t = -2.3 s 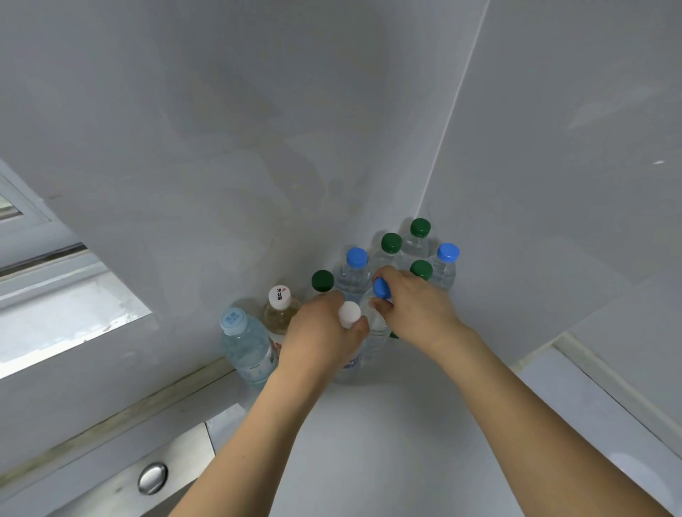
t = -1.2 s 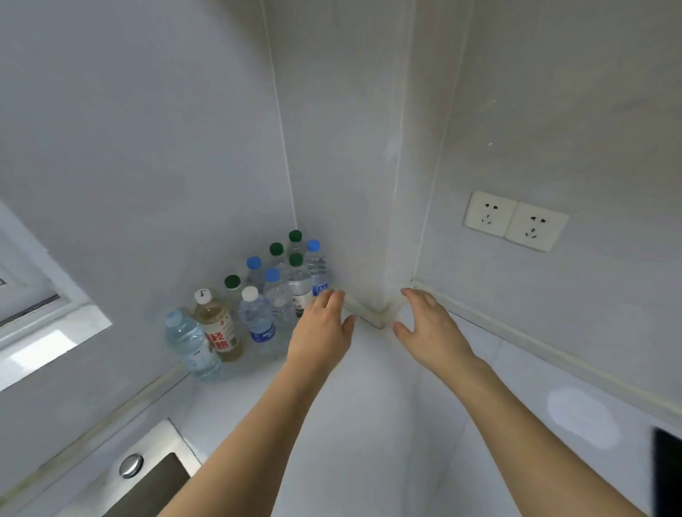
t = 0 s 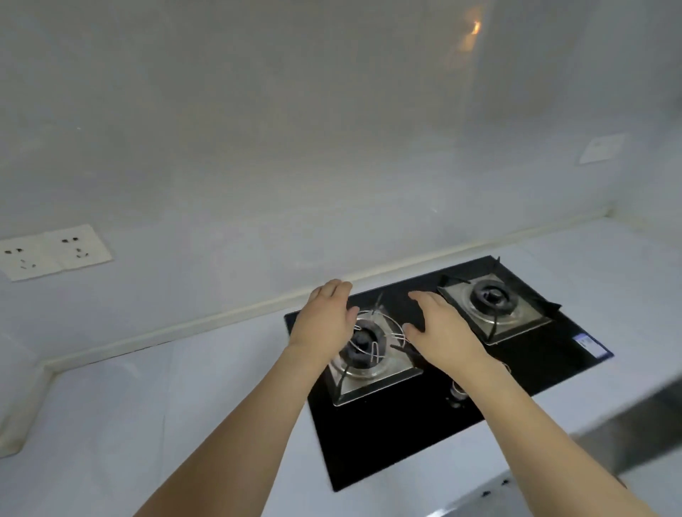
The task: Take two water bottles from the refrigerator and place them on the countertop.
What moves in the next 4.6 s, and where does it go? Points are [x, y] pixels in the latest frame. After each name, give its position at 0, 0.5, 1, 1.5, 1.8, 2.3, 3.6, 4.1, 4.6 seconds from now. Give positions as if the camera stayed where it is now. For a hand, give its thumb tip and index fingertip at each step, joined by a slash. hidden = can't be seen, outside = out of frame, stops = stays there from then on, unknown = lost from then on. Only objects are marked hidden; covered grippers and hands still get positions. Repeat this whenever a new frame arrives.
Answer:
left hand: [354, 303]/[348, 279] [610, 328]/[600, 301] outside outside outside outside outside outside outside
right hand: [405, 322]/[411, 289] [681, 365]/outside outside outside outside outside outside outside outside

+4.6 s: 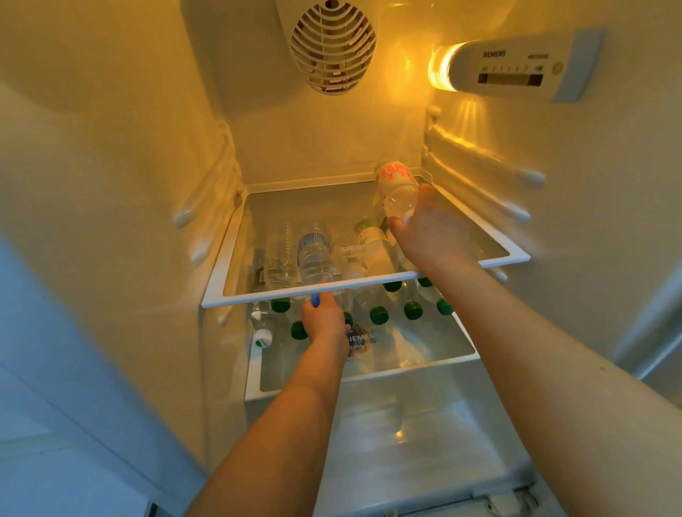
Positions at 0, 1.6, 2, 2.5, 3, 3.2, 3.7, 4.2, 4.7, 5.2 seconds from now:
blue-capped bottle with blue label: [315, 263] [314, 451] outside outside outside outside hidden hidden hidden hidden
white-capped bottle with red, white and black label: [399, 190] [449, 394] outside outside outside outside outside hidden hidden hidden
left hand: [322, 289]/[317, 296] [287, 503]/outside outside outside outside outside unknown
right hand: [393, 214]/[423, 187] [487, 435]/[481, 409] [411, 470]/[431, 470] outside outside outside unknown

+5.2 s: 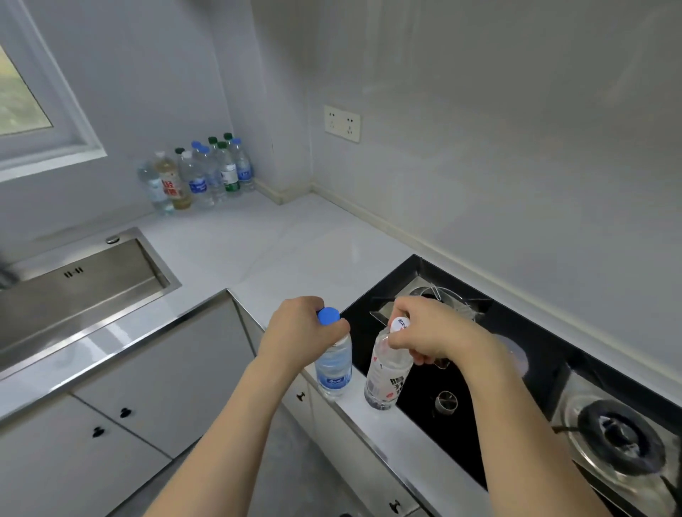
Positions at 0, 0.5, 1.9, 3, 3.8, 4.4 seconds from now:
blue-capped bottle with blue label: [334, 358] [308, 282] [204, 206] [178, 182] [149, 181] [153, 182]
white-capped bottle with red, white and black label: [389, 368] [357, 296] [257, 232] [225, 204] [183, 194] [184, 193]
left hand: [340, 321]/[312, 325] [307, 253]/[284, 257] [207, 187]/[188, 188] [176, 166]/[164, 170] [145, 166]/[136, 171] [152, 166]/[147, 170]
right hand: [393, 340]/[395, 330] [352, 264]/[355, 256] [240, 197]/[242, 191] [207, 170]/[208, 167] [164, 161]/[166, 159] [164, 162]/[166, 159]

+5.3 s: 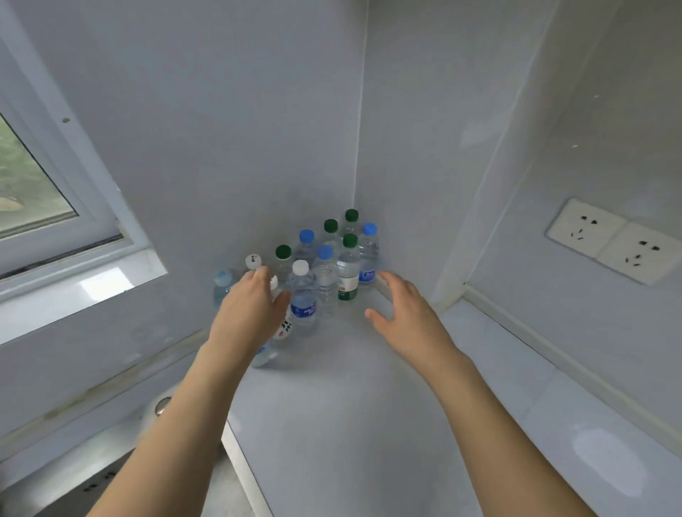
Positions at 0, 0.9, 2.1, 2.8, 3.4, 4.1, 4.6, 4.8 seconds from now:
left hand: [284, 288]/[271, 283] [631, 434]/[629, 394] unknown
right hand: [368, 306]/[381, 267] outside unknown

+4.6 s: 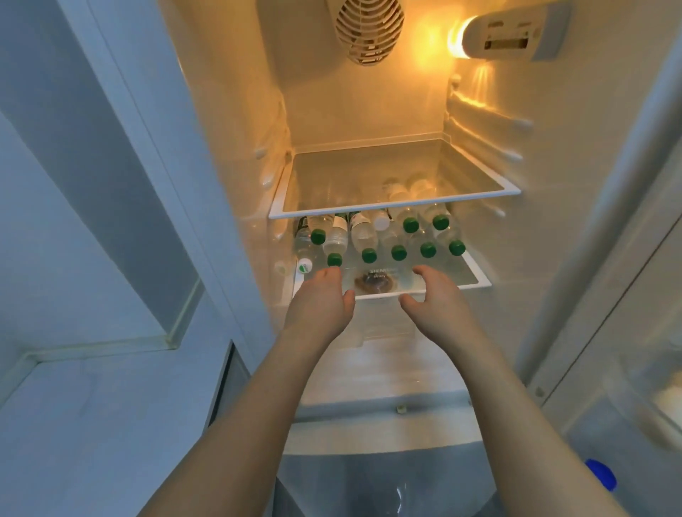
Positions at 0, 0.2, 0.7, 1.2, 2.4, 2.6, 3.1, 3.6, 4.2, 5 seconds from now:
green-capped clear bottle: [319, 221] [319, 221] [322, 207] [323, 208] [318, 262] [320, 292] [254, 401] outside outside hidden
white-capped square bottle with green and white label: [377, 214] [377, 214] [374, 202] [372, 199] [399, 260] [399, 285] [320, 377] [67, 506] outside hidden
left hand: [350, 285]/[340, 271] [337, 255]/[323, 252] [329, 227]/[314, 236] [329, 227]/[318, 233] [302, 279]/[316, 285] [291, 296]/[309, 321] [227, 343]/[208, 377] outside outside unknown
right hand: [403, 291]/[414, 264] [396, 261]/[406, 240] [371, 222]/[372, 229] [371, 211]/[373, 225] [416, 285]/[413, 290] [419, 299]/[417, 305] [322, 330]/[345, 345] [72, 449]/[109, 445] outside unknown

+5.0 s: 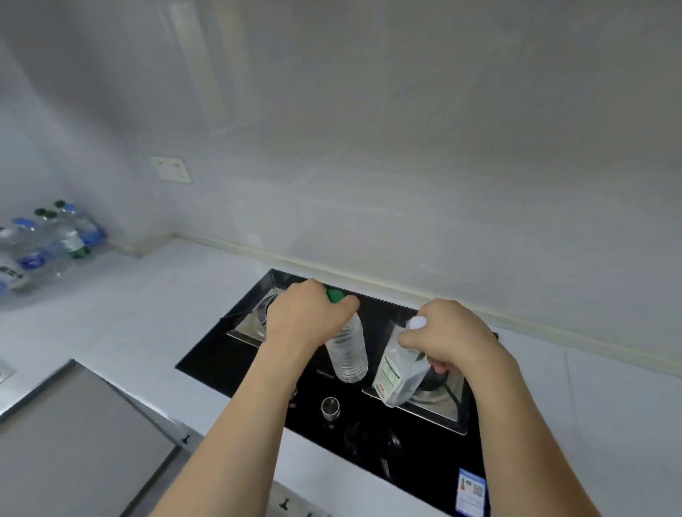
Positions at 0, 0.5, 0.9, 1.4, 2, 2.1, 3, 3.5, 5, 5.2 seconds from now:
green-capped clear bottle: [344, 341] [160, 336] [90, 319] [107, 272] [77, 261] [62, 262] outside [16, 238] [50, 239] [50, 235]
white-capped square bottle with green and white label: [401, 367] [195, 343] [119, 322] [127, 267] [95, 252] [79, 252] outside [33, 226] [63, 221] [62, 219]
left hand: [348, 295]/[323, 311] [163, 293]/[130, 311] [88, 282]/[55, 297] [103, 249]/[78, 258] [74, 241]/[55, 251] [61, 242]/[40, 250] outside [17, 229]/outside [54, 227]/[45, 235] [55, 223]/[43, 229]
right hand: [408, 341]/[422, 343] [227, 317]/[242, 320] [155, 299]/[171, 300] [149, 260]/[163, 258] [118, 249]/[132, 250] [103, 249]/[118, 249] [31, 240]/[40, 239] [55, 228]/[63, 225] [75, 221]/[87, 212] [78, 237]/[92, 232]

